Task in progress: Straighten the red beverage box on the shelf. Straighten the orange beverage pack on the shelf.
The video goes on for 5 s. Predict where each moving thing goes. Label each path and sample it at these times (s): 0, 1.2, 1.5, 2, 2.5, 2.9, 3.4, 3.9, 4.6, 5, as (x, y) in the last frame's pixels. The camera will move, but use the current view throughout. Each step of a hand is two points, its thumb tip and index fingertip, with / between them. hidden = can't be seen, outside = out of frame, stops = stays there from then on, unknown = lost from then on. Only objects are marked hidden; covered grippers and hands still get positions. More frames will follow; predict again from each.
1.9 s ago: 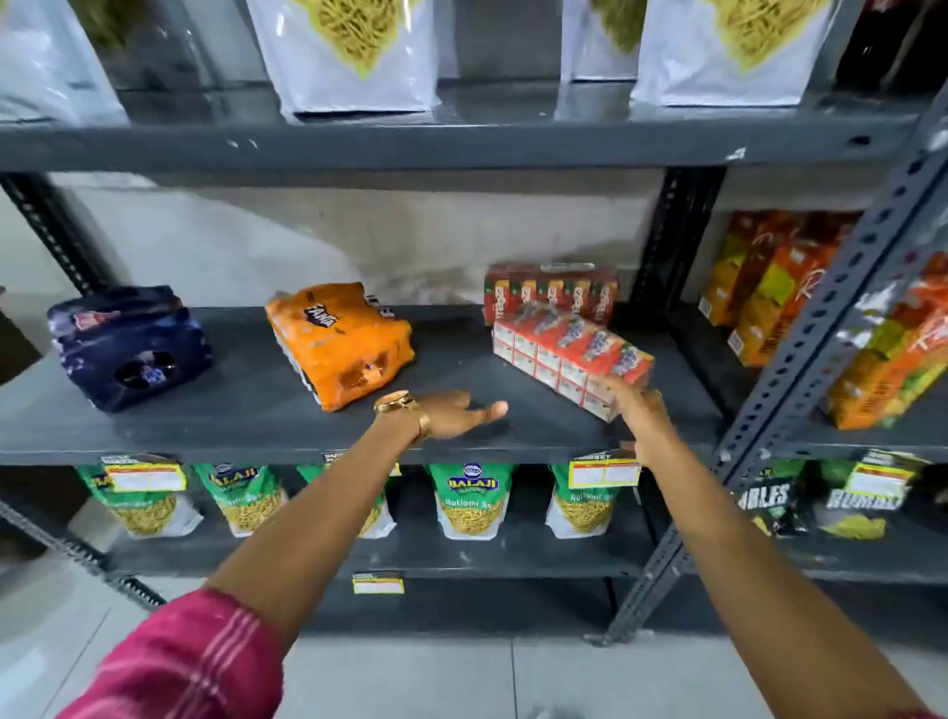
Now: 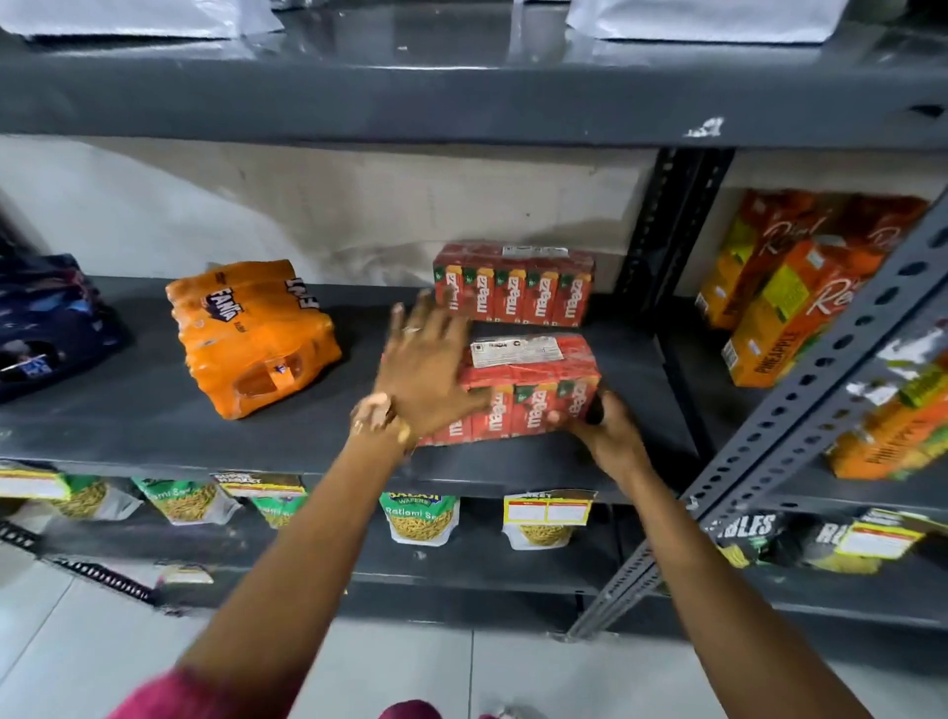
red Maaza juice carton pack: (511, 388) (518, 438) (537, 437) (587, 443) stops
orange Fanta bottle pack: (252, 335) (252, 335) (252, 335) (257, 338) (225, 328) (203, 329) (245, 340) (266, 400) (265, 391) (279, 396)
blue Thums Up bottle pack: (44, 323) (44, 323) (44, 323) (44, 323) (44, 323) (44, 323) (44, 323) (44, 323) (44, 323) (94, 337)
left hand: (499, 392)/(459, 300) (422, 487)/(410, 456) (419, 490)/(407, 449) (227, 253)/(205, 256) (151, 269)/(182, 281) (119, 252)/(209, 290) (161, 394)/(145, 345) (162, 476)/(135, 434) (159, 487)/(149, 414) outside
right hand: (545, 415)/(566, 385) (601, 491)/(609, 469) (597, 490)/(631, 458) (223, 350)/(292, 373) (142, 365)/(247, 316) (67, 400)/(195, 347) (251, 391)/(280, 373) (263, 489)/(312, 448) (242, 464)/(333, 425) outside/(9, 376)

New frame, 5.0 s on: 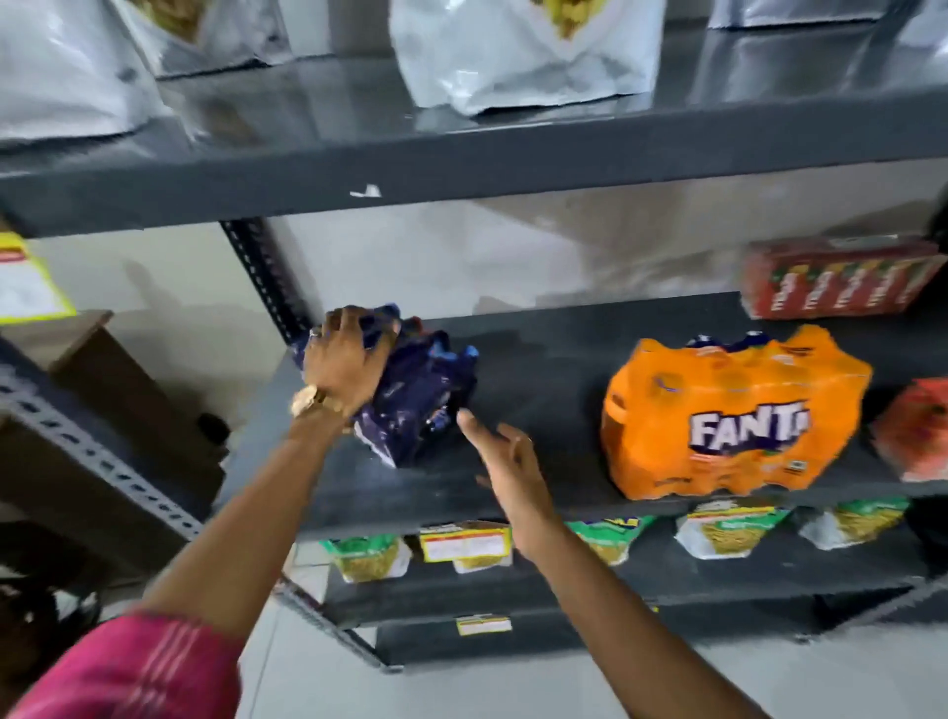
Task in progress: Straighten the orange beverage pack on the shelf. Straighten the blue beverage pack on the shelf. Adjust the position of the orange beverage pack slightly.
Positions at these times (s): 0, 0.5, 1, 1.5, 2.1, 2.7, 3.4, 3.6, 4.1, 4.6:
orange Fanta bottle pack: (733, 415) (733, 415) (733, 415) (733, 415) (733, 415) (733, 415) (733, 415) (733, 415) (733, 415) (696, 412)
blue Thums Up bottle pack: (397, 385) (410, 375) (400, 389) (421, 389) (427, 440) (401, 438) (406, 430) (393, 434) (309, 447) (309, 447)
left hand: (393, 325)/(364, 318) (326, 308)/(327, 325) (383, 293)/(378, 320) (294, 357)/(291, 351) (338, 531)/(293, 476) (311, 524)/(269, 484) (302, 525)/(279, 493) (300, 527)/(275, 496) (565, 555)/(510, 490) (658, 498)/(607, 463)
right hand: (454, 421)/(478, 429) (348, 420)/(429, 386) (279, 502)/(386, 425) (420, 442)/(453, 409) (442, 530)/(472, 481) (434, 519)/(459, 466) (427, 519)/(456, 483) (425, 520)/(455, 482) (745, 481)/(798, 458) (770, 502)/(784, 461)

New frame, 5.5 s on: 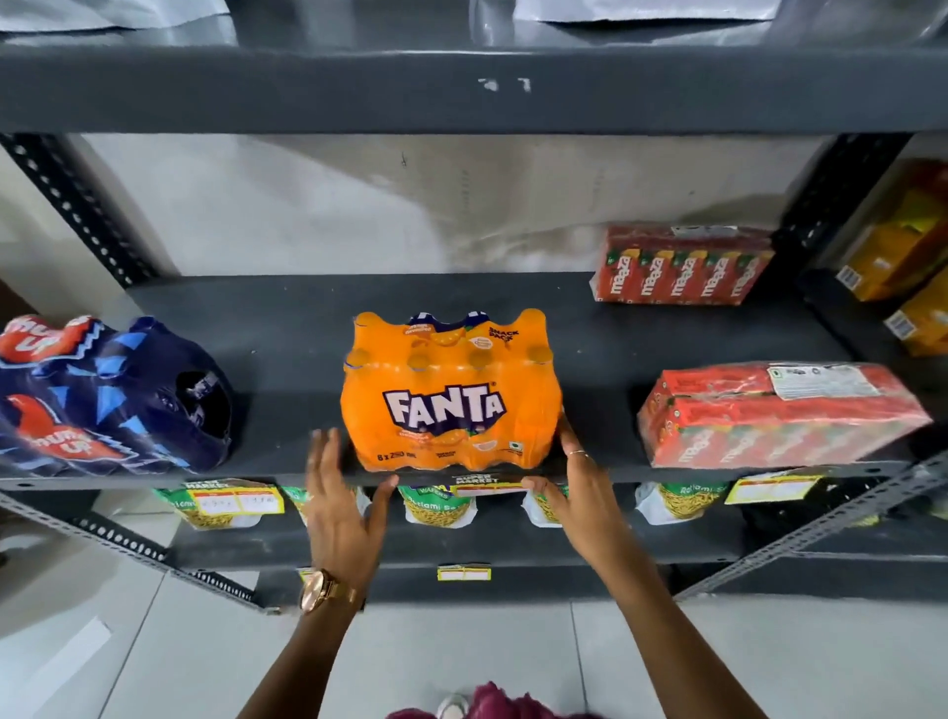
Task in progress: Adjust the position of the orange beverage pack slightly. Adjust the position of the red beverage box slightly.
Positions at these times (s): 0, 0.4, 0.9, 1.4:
red Maaza juice carton pack: (781, 415) (781, 415) (731, 415) (732, 412)
left hand: (392, 475)/(338, 435) (711, 489)/(657, 414) (666, 470)/(649, 442) (685, 471)/(663, 444)
right hand: (522, 476)/(556, 419) (855, 461)/(919, 431) (828, 463)/(836, 445) (824, 469)/(829, 448)

